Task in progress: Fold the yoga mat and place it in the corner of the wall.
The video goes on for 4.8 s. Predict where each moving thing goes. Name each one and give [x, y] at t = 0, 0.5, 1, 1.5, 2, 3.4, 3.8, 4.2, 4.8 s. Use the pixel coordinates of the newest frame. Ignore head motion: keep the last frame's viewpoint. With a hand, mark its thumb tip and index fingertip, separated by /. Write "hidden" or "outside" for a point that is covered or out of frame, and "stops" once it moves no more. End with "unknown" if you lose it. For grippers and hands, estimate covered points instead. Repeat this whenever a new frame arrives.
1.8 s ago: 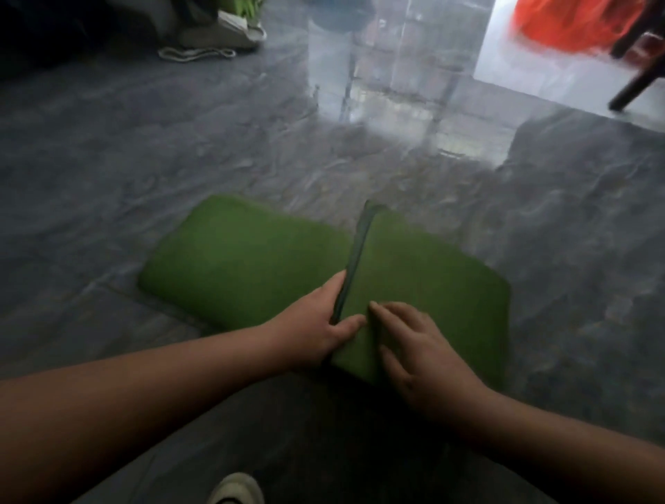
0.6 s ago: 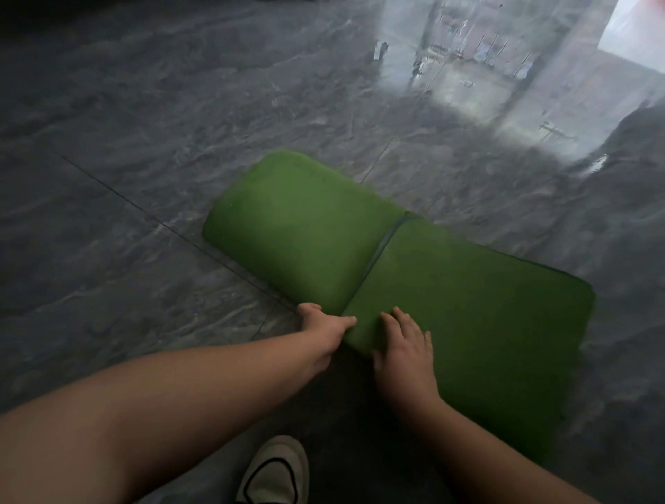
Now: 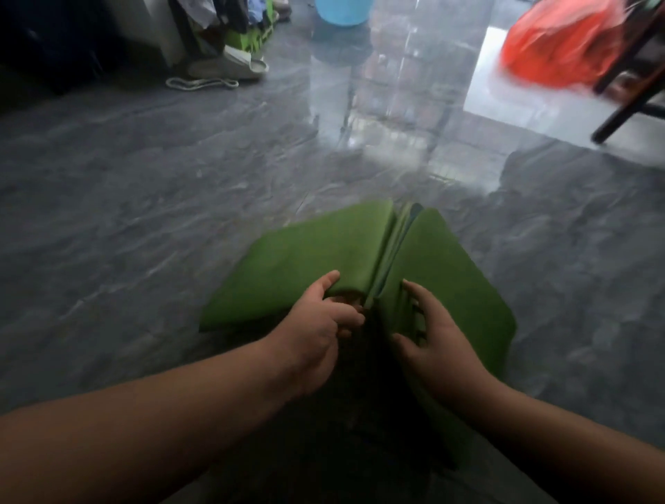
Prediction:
green yoga mat: [379, 272] [647, 301] outside [557, 314] [517, 327] [537, 328] [605, 282] [500, 394] [472, 399]
left hand: [366, 326]/[346, 272] [607, 352]/[647, 294] [652, 348]/outside [460, 241]/[422, 159] [453, 275]/[445, 224] [465, 276]/[469, 215] [484, 279]/[514, 218] [387, 427]/[406, 411] [402, 407]/[375, 371]
right hand: [391, 339]/[400, 280] outside outside outside outside/[631, 297] [664, 345]/outside outside outside [524, 468]/[563, 448]

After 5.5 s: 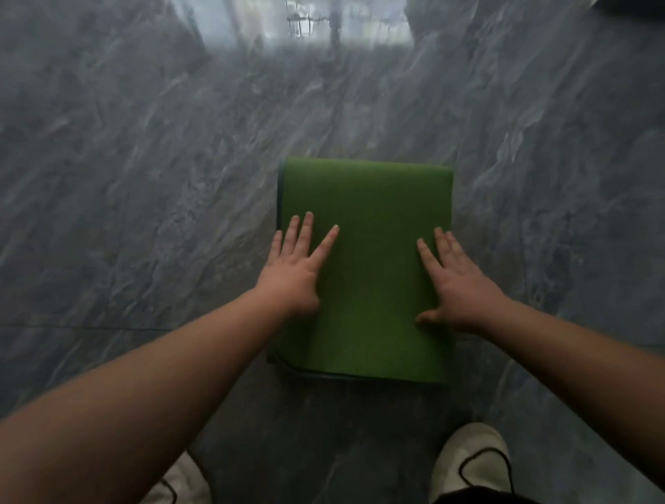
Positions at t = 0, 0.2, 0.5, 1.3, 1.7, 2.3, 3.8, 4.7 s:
green yoga mat: [365, 268] [364, 270] [364, 272] [366, 274] [365, 273] outside hidden hidden
left hand: [313, 294]/[334, 224] [322, 297]/[329, 217] [326, 214]/[316, 167] [299, 253]/[262, 248] [304, 251]/[273, 262] unknown
right hand: [412, 319]/[423, 235] [412, 310]/[418, 233] [411, 230]/[428, 181] [429, 265]/[444, 258] [420, 263]/[427, 267] unknown

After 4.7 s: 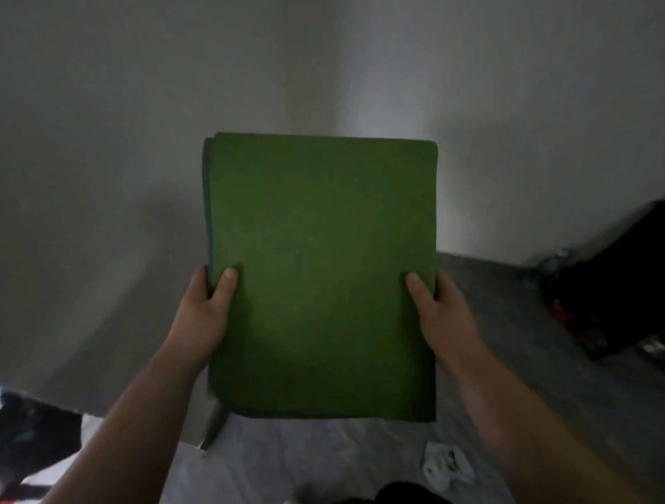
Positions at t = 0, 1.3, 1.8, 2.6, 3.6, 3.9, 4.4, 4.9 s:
green yoga mat: [322, 276] [369, 149] [364, 212] [352, 261] stops
left hand: [232, 268]/[234, 266] [335, 146]/[334, 150] [340, 205]/[337, 207] [333, 258]/[330, 258] [339, 268]/[338, 258] [340, 283]/[341, 273] [344, 249]/[344, 240] [344, 253]/[344, 245]
right hand: [411, 272]/[408, 261] [403, 156]/[407, 163] [388, 214]/[391, 219] [369, 263]/[373, 265] [359, 270]/[362, 260] [356, 284]/[358, 275] [361, 253]/[366, 247] [363, 258]/[367, 250]

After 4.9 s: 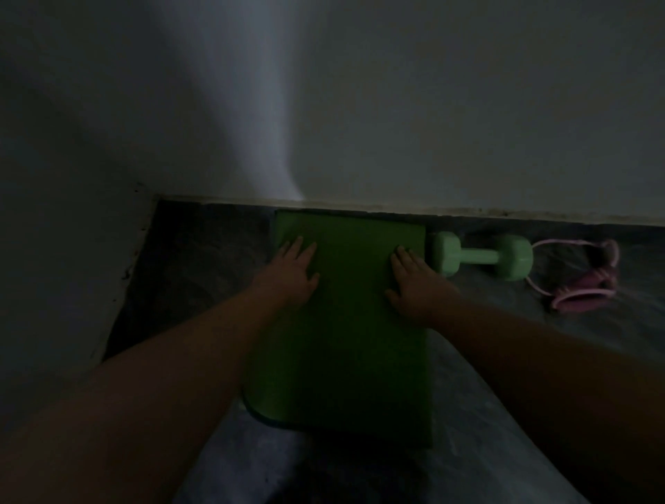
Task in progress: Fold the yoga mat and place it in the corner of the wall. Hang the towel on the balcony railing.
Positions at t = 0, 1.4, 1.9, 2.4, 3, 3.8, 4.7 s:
green yoga mat: [345, 322] outside outside outside hidden hidden hidden

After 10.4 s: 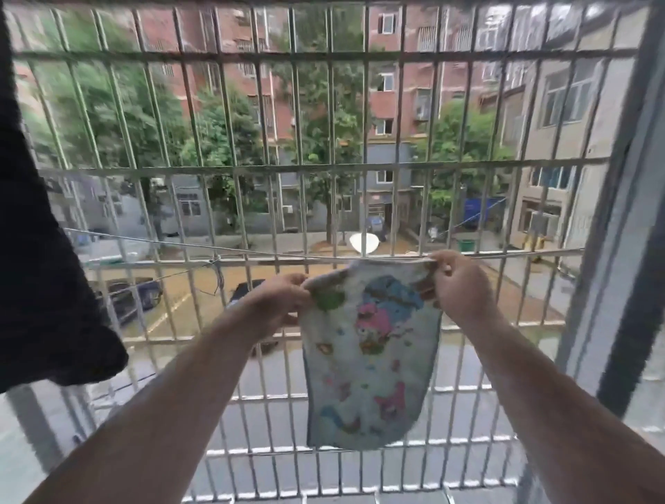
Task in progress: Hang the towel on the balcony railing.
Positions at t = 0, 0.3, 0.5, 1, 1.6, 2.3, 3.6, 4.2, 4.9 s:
small white cartoon-print towel: [368, 353] [352, 307] [336, 283] [320, 241] [319, 255] [317, 289] [316, 292] [312, 283] hidden
left hand: [311, 312]/[321, 299] [301, 265]/[301, 262] [292, 241]/[291, 246] [280, 204]/[285, 207] [293, 214]/[293, 225] [293, 267]/[293, 270] [285, 271]/[291, 271] [288, 280]/[284, 259] outside
right hand: [433, 268]/[419, 263] [400, 236]/[405, 251] [384, 225]/[383, 236] [360, 208]/[358, 193] [359, 212]/[353, 216] [335, 269]/[339, 269] [359, 276]/[353, 278] [325, 273]/[321, 257] outside

